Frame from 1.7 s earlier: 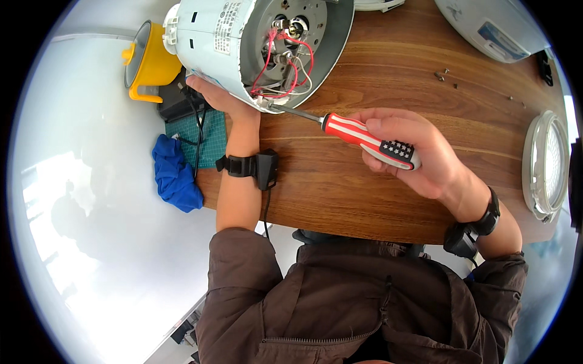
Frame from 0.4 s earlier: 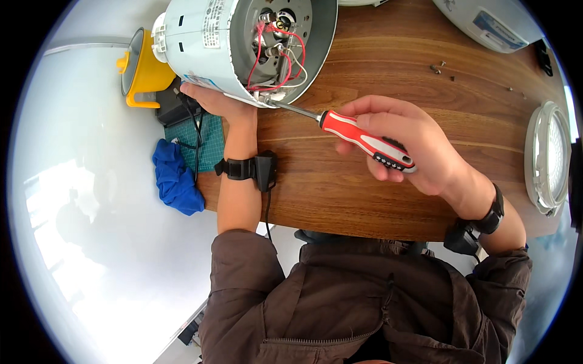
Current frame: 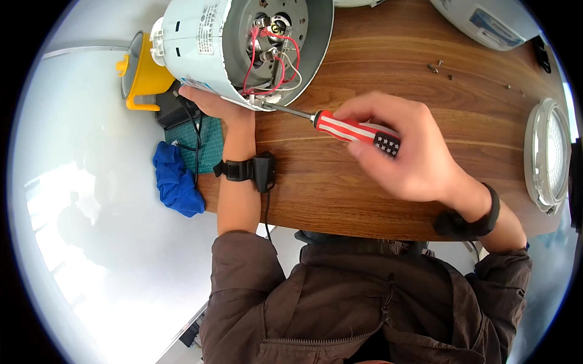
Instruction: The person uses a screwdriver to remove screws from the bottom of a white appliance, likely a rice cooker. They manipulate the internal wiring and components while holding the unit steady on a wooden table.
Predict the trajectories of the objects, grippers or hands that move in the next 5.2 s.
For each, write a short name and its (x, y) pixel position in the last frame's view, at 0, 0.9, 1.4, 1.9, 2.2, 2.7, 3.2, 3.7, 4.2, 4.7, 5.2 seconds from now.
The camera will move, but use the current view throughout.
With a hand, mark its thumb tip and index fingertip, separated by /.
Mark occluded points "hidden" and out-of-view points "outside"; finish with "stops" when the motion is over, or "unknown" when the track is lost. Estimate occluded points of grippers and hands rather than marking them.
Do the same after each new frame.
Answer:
stars-and-stripes screwdriver: (343, 128) (350, 92) (348, 97) (342, 104) (342, 105) (339, 109) (339, 110) (341, 107) (343, 104) (338, 109) (341, 103)
right hand: (365, 129)/(348, 111) (399, 63)/(375, 85) (373, 102)/(368, 93) (363, 122)/(378, 112) (368, 121)/(378, 105) (369, 120)/(370, 98) (366, 118)/(367, 102) (369, 124)/(370, 99) (365, 124)/(366, 81) (365, 108)/(360, 92) (361, 122)/(363, 85)

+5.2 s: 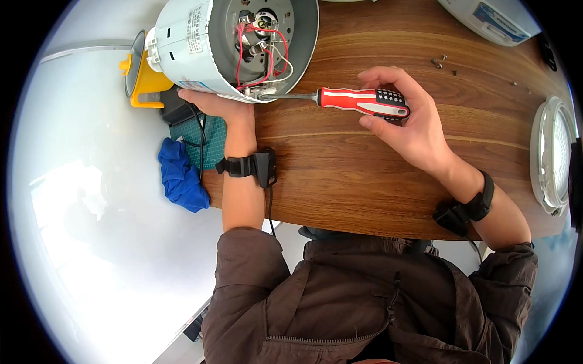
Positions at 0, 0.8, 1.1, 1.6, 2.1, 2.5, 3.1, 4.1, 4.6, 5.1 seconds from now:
stars-and-stripes screwdriver: (342, 98) (339, 101) (338, 104) (342, 102) (343, 100) (345, 97) (357, 79) (358, 69) (370, 64) (382, 59)
small metal screw: hidden hidden hidden hidden hidden hidden (282, 58) hidden hidden (327, 40)
right hand: (363, 117)/(363, 79) (363, 118)/(358, 85) (362, 116)/(358, 88) (363, 121)/(360, 70) (365, 118)/(359, 79) (369, 114)/(363, 82) (380, 96)/(380, 71) (376, 89)/(373, 68) (389, 81)/(384, 63) (400, 72)/(399, 58)

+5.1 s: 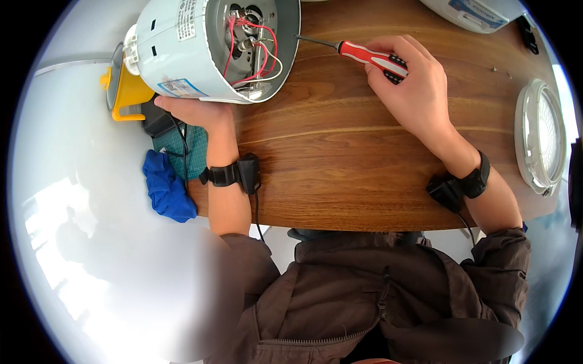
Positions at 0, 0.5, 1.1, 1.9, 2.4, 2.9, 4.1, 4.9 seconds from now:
white floral rice cooker body with exposed wiring: (217, 45) (229, 49) (234, 43) (234, 44) (239, 49) (246, 53) (235, 49) (236, 50)
stars-and-stripes screwdriver: (354, 52) (457, 75) (480, 105) (479, 115) (479, 115) (479, 115) (399, 116) (352, 87)
small metal screw: (298, 37) (399, 36) (447, 56) (441, 62) (433, 53) stops
left hand: (153, 101)/(163, 63) (164, 95)/(179, 66) (167, 93)/(182, 66) (169, 90)/(185, 61) (170, 84)/(194, 57) (172, 84)/(200, 56) (166, 84)/(179, 52) (163, 88)/(179, 53)
right hand: (375, 63)/(373, 50) (474, 93)/(478, 81) (488, 127)/(495, 112) (456, 69)/(461, 60) (448, 49)/(444, 41) (493, 100)/(498, 87) (425, 131)/(415, 108) (375, 101)/(366, 77)

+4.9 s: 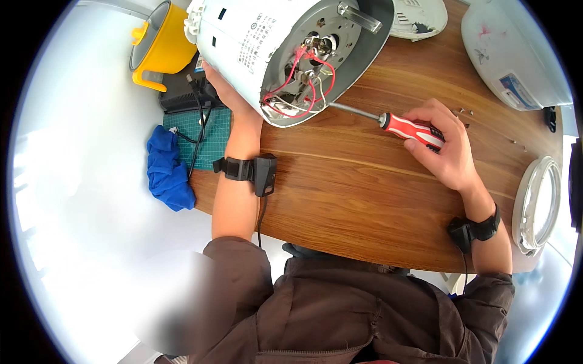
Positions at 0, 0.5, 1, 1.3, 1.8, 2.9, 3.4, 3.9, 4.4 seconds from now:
stars-and-stripes screwdriver: (392, 123) (389, 125) (396, 106) (391, 112) (389, 112) (388, 113) (389, 112) (403, 107) (413, 106)
right hand: (410, 143)/(409, 119) (408, 140)/(408, 120) (410, 135)/(416, 108) (405, 138)/(409, 112) (406, 137)/(410, 112) (405, 137)/(411, 112) (406, 140)/(412, 109) (455, 128)/(437, 100) (447, 136)/(445, 106)

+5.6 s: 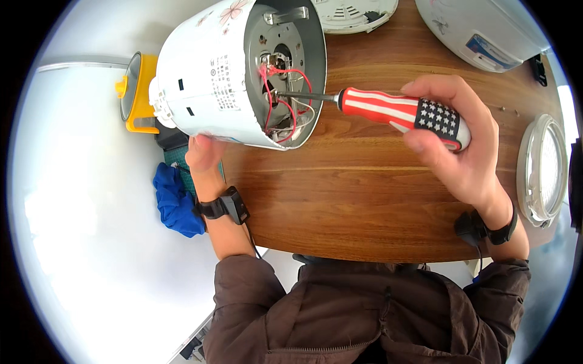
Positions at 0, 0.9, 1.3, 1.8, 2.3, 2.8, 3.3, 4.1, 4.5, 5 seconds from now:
stars-and-stripes screwdriver: (375, 106) (386, 100) (384, 105) (385, 116) (392, 106) (391, 110) (394, 116) (394, 109) stops
right hand: (406, 138)/(412, 89) (410, 143)/(412, 87) (414, 142)/(410, 105) (414, 156)/(413, 89) (433, 122)/(422, 74) (425, 143)/(416, 103) (420, 139)/(414, 86) (413, 148)/(410, 77) (418, 140)/(418, 68) (422, 137)/(413, 70)

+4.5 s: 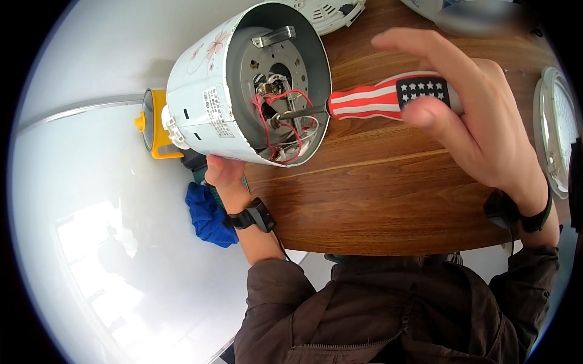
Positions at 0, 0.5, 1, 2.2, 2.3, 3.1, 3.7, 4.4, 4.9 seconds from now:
stars-and-stripes screwdriver: (368, 102) (367, 104) (365, 104) (370, 113) (369, 114) (380, 110) (383, 105) (386, 103) (390, 98)
right hand: (404, 131)/(384, 56) (410, 127)/(377, 60) (402, 135)/(377, 52) (410, 146)/(387, 87) (412, 146)/(387, 91) (427, 130)/(418, 73) (431, 127)/(414, 85) (424, 127)/(410, 81) (431, 123)/(416, 85)

